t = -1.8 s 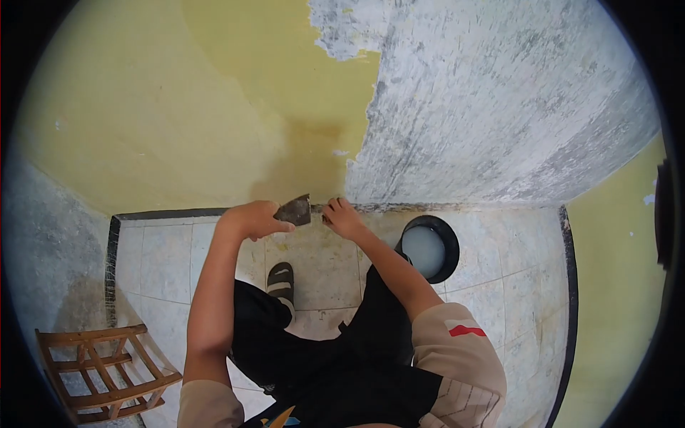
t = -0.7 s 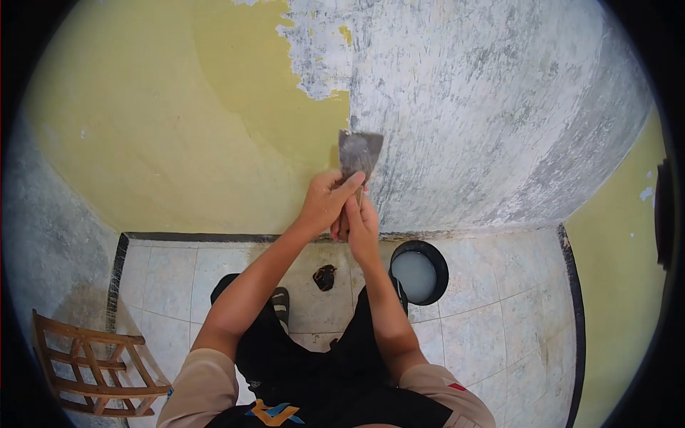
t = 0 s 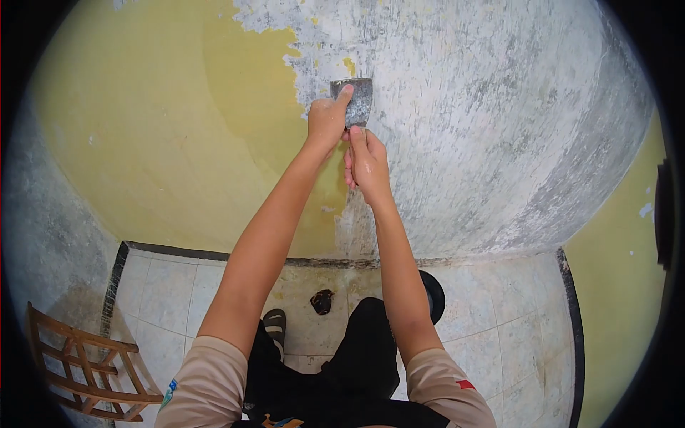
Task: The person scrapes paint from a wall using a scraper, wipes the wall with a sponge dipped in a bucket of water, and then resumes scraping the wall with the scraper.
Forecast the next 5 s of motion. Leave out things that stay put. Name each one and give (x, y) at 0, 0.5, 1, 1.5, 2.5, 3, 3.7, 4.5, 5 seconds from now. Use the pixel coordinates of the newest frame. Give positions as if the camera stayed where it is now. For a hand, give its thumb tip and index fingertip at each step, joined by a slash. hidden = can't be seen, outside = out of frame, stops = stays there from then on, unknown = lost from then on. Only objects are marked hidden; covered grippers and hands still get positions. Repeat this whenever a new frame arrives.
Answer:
metal scraper with wooden handle: (354, 118) (354, 96) (351, 116) (352, 113) (352, 104) (349, 118) (342, 114) (340, 93) (337, 116)
left hand: (350, 87)/(350, 117) (351, 67)/(349, 92) (348, 86)/(347, 108) (347, 82)/(346, 105) (345, 76)/(341, 105) (342, 91)/(339, 120) (334, 87)/(333, 117) (333, 65)/(334, 95) (330, 89)/(329, 115)
right hand: (356, 128)/(344, 140) (354, 104)/(338, 119) (353, 123)/(338, 139) (352, 121)/(335, 137) (353, 114)/(339, 131) (349, 127)/(336, 144) (346, 124)/(337, 143) (345, 104)/(335, 126) (340, 123)/(330, 144)

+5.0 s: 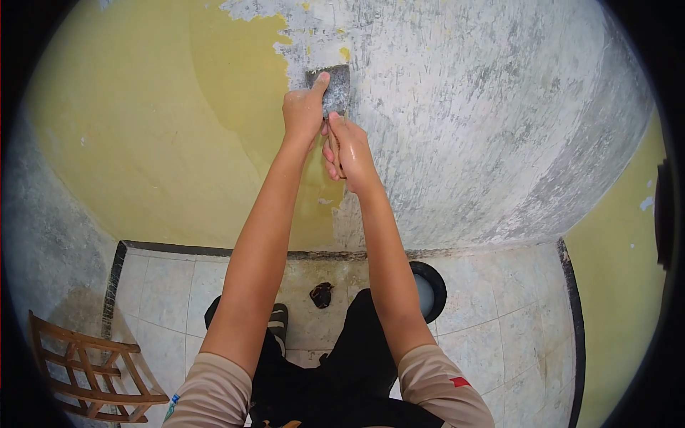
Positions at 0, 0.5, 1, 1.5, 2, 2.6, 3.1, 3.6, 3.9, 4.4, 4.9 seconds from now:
metal scraper with wooden handle: (332, 105) (332, 100) (333, 80) (332, 104) (332, 80) (310, 161) (325, 135) (335, 101) stops
left hand: (324, 76)/(324, 104) (326, 73)/(324, 95) (326, 50)/(328, 77) (327, 72)/(327, 99) (327, 50)/(325, 83) (303, 131)/(305, 159) (317, 105)/(315, 137) (331, 68)/(323, 104) (328, 72)/(321, 105) (328, 71)/(327, 102) (328, 69)/(332, 95)
right hand: (335, 112)/(325, 134) (335, 109)/(324, 130) (338, 87)/(328, 112) (338, 113)/(323, 127) (337, 88)/(320, 107) (316, 167)/(305, 184) (329, 147)/(316, 163) (341, 107)/(325, 128) (341, 110)/(326, 132) stops

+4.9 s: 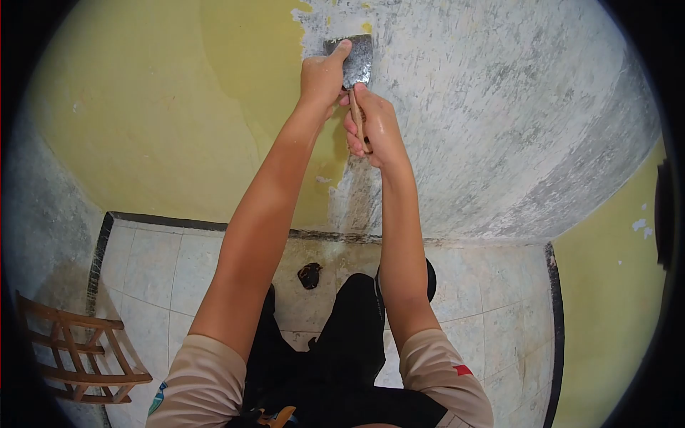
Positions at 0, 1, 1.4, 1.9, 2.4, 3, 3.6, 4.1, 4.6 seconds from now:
metal scraper with wooden handle: (353, 77) (353, 73) (346, 61) (323, 197) (337, 131) (340, 71) (341, 70) (341, 128) (350, 161)
left hand: (347, 42)/(348, 70) (346, 41)/(340, 69) (341, 26)/(337, 55) (328, 170)/(311, 196) (339, 96)/(326, 129) (343, 36)/(321, 68) (341, 33)/(325, 63) (341, 89)/(330, 122) (345, 125)/(348, 146)
right hand: (361, 84)/(343, 105) (364, 78)/(344, 102) (353, 66)/(336, 91) (325, 210)/(306, 222) (341, 146)/(320, 161) (339, 79)/(317, 98) (344, 74)/(321, 97) (353, 141)/(330, 159) (355, 178)/(341, 190)

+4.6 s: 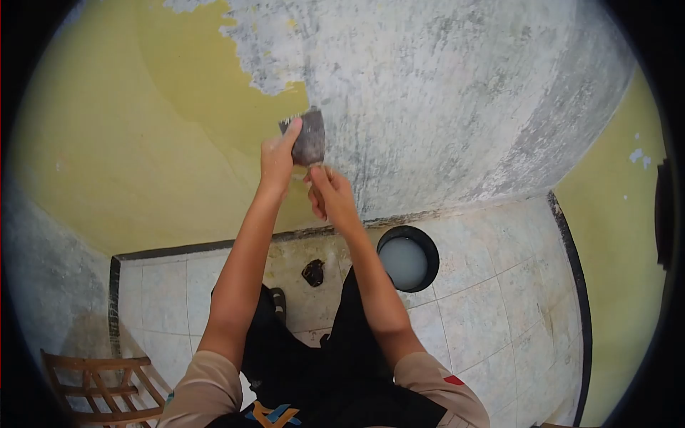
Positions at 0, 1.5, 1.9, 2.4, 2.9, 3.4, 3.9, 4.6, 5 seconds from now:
metal scraper with wooden handle: (308, 152) (295, 71) (292, 68) (291, 75) (291, 69) (281, 75) (285, 72) stops
left hand: (294, 119)/(304, 138) (289, 42)/(282, 78) (284, 39)/(281, 75) (286, 45)/(281, 80) (283, 38)/(280, 75) (275, 43)/(270, 81) (280, 39)/(274, 77) stops
right hand: (316, 167)/(307, 182) (299, 75)/(297, 104) (296, 72)/(292, 101) (297, 81)/(293, 109) (298, 74)/(295, 105) (289, 80)/(285, 110) (292, 78)/(287, 106) stops

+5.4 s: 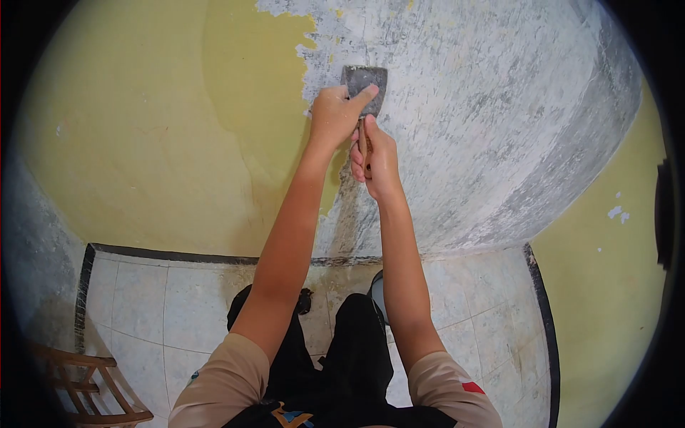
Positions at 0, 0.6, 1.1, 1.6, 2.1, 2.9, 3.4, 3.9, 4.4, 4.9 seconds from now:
metal scraper with wooden handle: (364, 107) (348, 191) (345, 218) (341, 212) (333, 146) (339, 132) (340, 130) (339, 125) (337, 132) (344, 132)
left hand: (374, 88)/(351, 114) (353, 188)/(337, 191) (323, 205)/(317, 189) (308, 214)/(308, 206) (319, 140)/(322, 141) (338, 111)/(327, 136) (339, 108)/(332, 135) (338, 103)/(325, 131) (338, 107)/(326, 135) (346, 109)/(333, 137)
right hand: (374, 116)/(354, 139) (349, 206)/(329, 218) (341, 227)/(330, 234) (335, 220)/(326, 226) (331, 161)/(317, 172) (338, 143)/(323, 162) (343, 140)/(329, 161) (340, 134)/(323, 154) (340, 140)/(323, 160) (347, 138)/(330, 159)

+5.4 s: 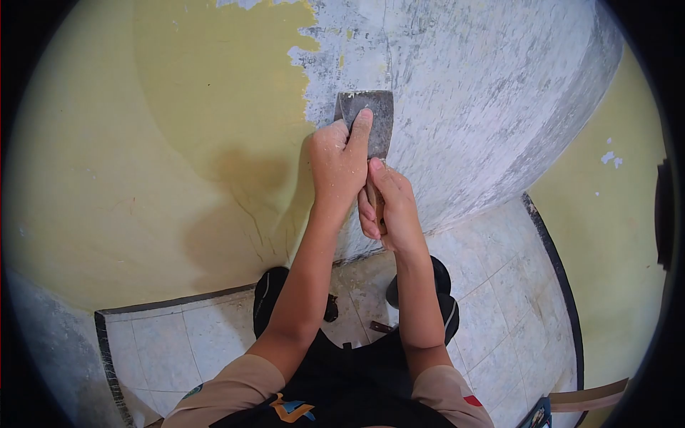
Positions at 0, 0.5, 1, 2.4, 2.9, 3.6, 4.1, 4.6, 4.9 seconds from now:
metal scraper with wooden handle: (370, 147) (370, 161) (370, 155) (369, 155) (373, 136) (377, 117) (367, 132) (368, 125) (367, 126)
left hand: (366, 114)/(352, 151) (364, 128)/(356, 164) (362, 123)/(352, 158) (362, 125)/(351, 158) (366, 101)/(347, 142) (368, 79)/(354, 123) (359, 91)/(345, 133) stops
right hand: (380, 159)/(361, 186) (380, 171)/(362, 199) (379, 168)/(361, 195) (373, 167)/(359, 196) (379, 147)/(362, 178) (384, 129)/(368, 163) (373, 142)/(357, 176) (374, 136)/(357, 170) (376, 136)/(360, 171)

